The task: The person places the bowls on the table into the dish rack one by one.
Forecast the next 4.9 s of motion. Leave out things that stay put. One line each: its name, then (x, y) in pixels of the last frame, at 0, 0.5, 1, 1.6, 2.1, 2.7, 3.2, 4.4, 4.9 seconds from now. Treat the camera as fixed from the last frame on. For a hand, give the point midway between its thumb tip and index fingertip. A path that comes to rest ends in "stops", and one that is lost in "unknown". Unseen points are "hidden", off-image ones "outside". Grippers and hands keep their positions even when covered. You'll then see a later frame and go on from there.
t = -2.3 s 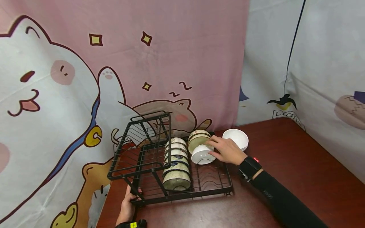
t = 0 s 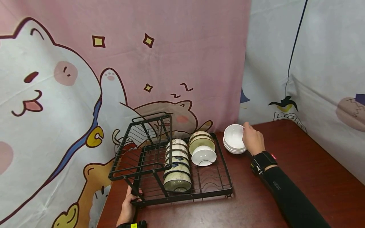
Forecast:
white bowl: (235, 136) (251, 118) (245, 121) (211, 144) (206, 155) (206, 159) (204, 162) stops
right hand: (246, 129) (256, 123) (248, 121) (216, 139) (210, 152) (209, 156) (207, 158) stops

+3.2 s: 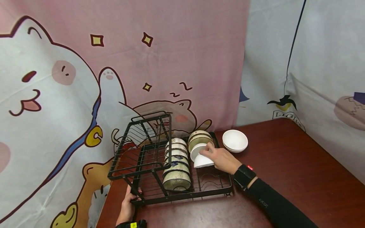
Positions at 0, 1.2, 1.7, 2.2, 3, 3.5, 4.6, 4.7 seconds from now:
right hand: (207, 157) (203, 156) (204, 157) (225, 138) (248, 139) (253, 132) (241, 133) (235, 135)

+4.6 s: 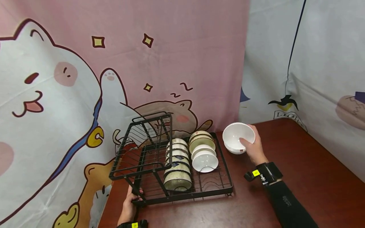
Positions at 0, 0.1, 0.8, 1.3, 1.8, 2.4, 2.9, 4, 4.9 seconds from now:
white bowl: (238, 136) (231, 140) (207, 165) (206, 169) stops
white bowl: (236, 151) (236, 151) (236, 151) (236, 151) (236, 151) (236, 151) (236, 151) (239, 142) (242, 138)
right hand: (242, 133) (236, 135) (211, 162) (209, 162) (207, 162) (207, 165) (229, 134) (248, 141) (249, 135)

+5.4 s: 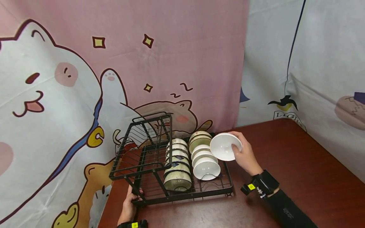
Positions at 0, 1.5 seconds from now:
white bowl: (225, 147) (206, 175)
right hand: (231, 140) (209, 170)

